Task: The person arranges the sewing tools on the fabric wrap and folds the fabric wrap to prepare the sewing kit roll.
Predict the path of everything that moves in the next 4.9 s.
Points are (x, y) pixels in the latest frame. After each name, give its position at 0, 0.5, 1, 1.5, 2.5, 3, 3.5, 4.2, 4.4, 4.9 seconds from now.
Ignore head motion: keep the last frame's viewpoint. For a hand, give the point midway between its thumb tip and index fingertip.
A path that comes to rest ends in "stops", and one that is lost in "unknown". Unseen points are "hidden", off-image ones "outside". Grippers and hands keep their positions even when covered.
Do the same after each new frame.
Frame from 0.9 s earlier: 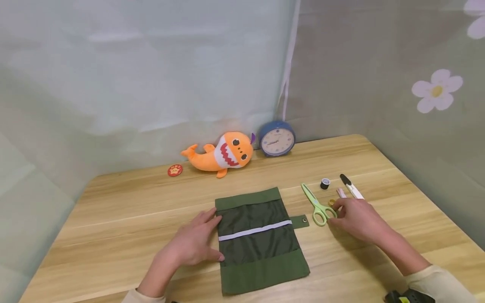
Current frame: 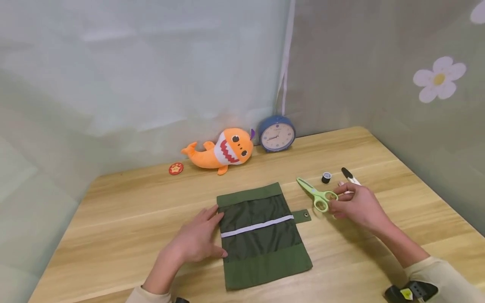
light green scissors: (317, 194) (310, 190) (286, 188) (267, 199) (237, 203) (231, 209) (227, 219) (226, 225) stops
right hand: (324, 199) (318, 192) (295, 186) (272, 185) (229, 187) (221, 192) (216, 201) (227, 203) (228, 206) (225, 209)

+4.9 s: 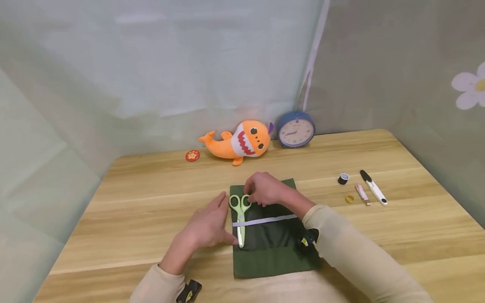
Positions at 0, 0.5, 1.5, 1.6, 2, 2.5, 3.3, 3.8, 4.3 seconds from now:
light green scissors: (240, 216) (240, 216) (246, 232) stops
black thread spool: (343, 178) (343, 178) (343, 178) (343, 178) (343, 178) (343, 178) (343, 178) (338, 179) (300, 178)
left hand: (225, 218) (225, 217) (225, 217) (226, 214) (240, 214) (241, 224) stops
right hand: (238, 199) (238, 200) (241, 196) (248, 189) (292, 174) (339, 172) (335, 177) (329, 178) (292, 177)

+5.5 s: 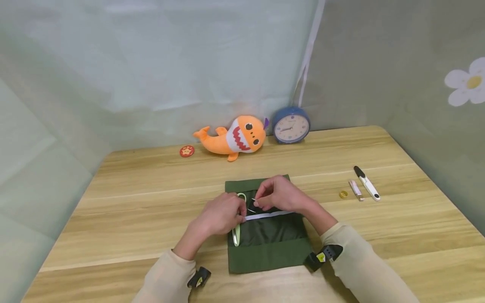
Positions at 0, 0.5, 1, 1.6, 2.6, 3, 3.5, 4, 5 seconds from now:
black thread spool: (255, 204) (253, 205) (252, 206) (252, 209) (251, 217) (251, 216) (250, 216) hidden hidden
left hand: (235, 220) (234, 218) (235, 216) (234, 215) (234, 216) (234, 216) (237, 212) (250, 216) (250, 216)
right hand: (248, 204) (246, 204) (243, 206) (244, 206) (243, 219) (243, 218) (264, 185) (359, 170) (366, 188)

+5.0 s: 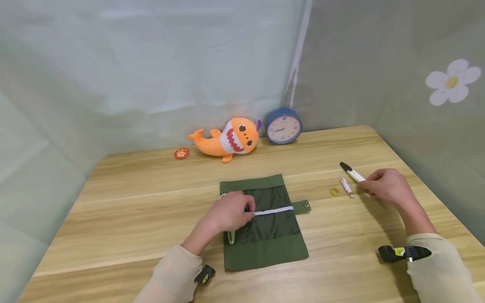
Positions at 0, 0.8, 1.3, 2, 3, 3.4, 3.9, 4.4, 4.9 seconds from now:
white thread snips with black cap: (355, 175) (348, 169) (346, 168) (330, 162) (298, 172) (288, 174) (283, 177) (273, 187) (272, 190)
right hand: (356, 186) (350, 177) (348, 176) (337, 167) (302, 165) (293, 166) (285, 167) (274, 175) (271, 178)

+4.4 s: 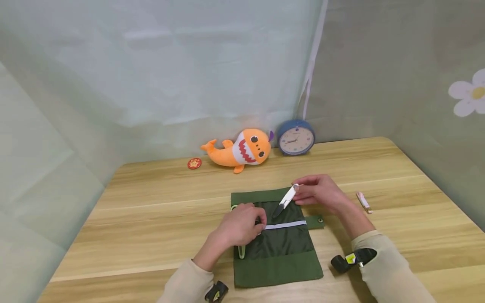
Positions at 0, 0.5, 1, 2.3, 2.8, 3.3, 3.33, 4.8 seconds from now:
white thread snips with black cap: (286, 200) (284, 203) (281, 205) (270, 215) (269, 219) (268, 223) (268, 223) (268, 228)
right hand: (286, 187) (283, 190) (281, 190) (262, 197) (257, 200) (256, 203) (256, 204) (259, 211)

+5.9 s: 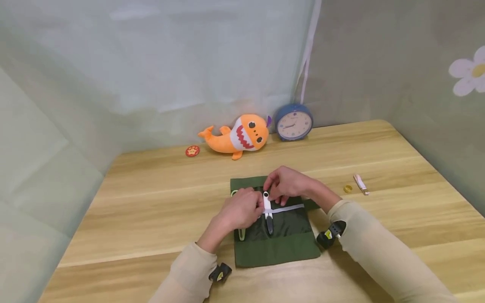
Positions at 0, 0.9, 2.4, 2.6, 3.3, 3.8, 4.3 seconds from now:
gold thimble ring: (348, 189) (348, 189) (339, 182) (328, 179) (283, 196) (282, 199) (282, 200)
left hand: (253, 210) (256, 208) (272, 202) (272, 207) (267, 211) (266, 209) (264, 207)
right hand: (259, 195) (348, 175) (330, 184) (318, 183) (275, 196) stops

